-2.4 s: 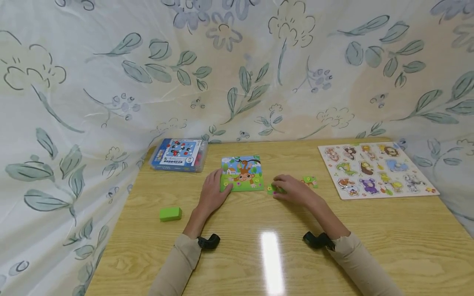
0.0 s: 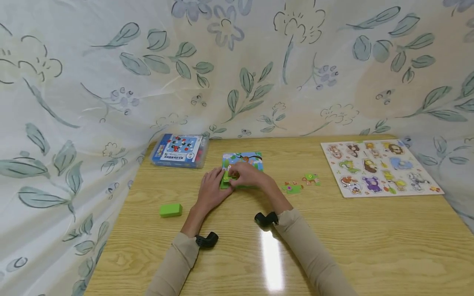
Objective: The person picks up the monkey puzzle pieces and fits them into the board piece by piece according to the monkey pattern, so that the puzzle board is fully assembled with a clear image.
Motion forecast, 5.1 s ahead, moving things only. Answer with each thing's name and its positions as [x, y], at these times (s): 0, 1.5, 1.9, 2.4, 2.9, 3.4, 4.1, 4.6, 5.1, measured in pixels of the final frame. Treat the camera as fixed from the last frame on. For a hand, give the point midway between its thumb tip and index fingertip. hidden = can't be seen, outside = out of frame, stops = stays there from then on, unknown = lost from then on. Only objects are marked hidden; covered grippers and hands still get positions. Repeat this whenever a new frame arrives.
green puzzle piece with pink flower: [294, 188] [294, 188] [288, 185] [292, 187] [291, 187] [290, 187] [290, 188] [289, 186] [279, 181]
right hand: [231, 180] [244, 176] [288, 183] [292, 188] [293, 189] [294, 190] [292, 191] [290, 187] [278, 183]

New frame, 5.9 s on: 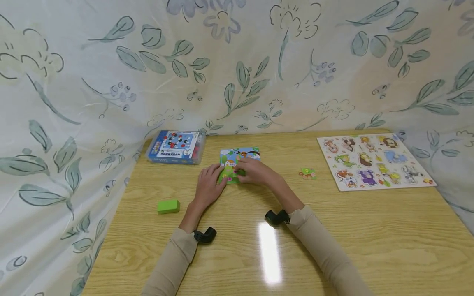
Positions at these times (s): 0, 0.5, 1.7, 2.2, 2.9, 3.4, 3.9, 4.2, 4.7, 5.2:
right hand: [238, 176] [240, 178] [238, 178] [238, 179] [246, 174] [302, 171] [308, 173] stops

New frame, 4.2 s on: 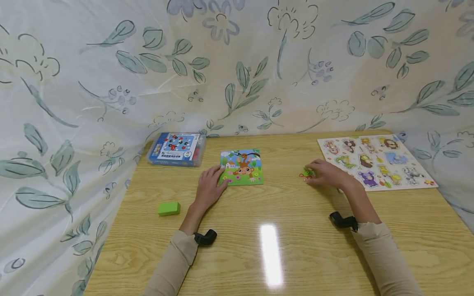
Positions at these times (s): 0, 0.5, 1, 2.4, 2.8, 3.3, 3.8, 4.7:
green puzzle piece with orange tab: [307, 173] [307, 174] [304, 173] [268, 163] [254, 175] stops
right hand: [308, 176] [310, 177] [309, 176] [270, 162] [256, 171] [255, 174] [253, 177] [255, 178]

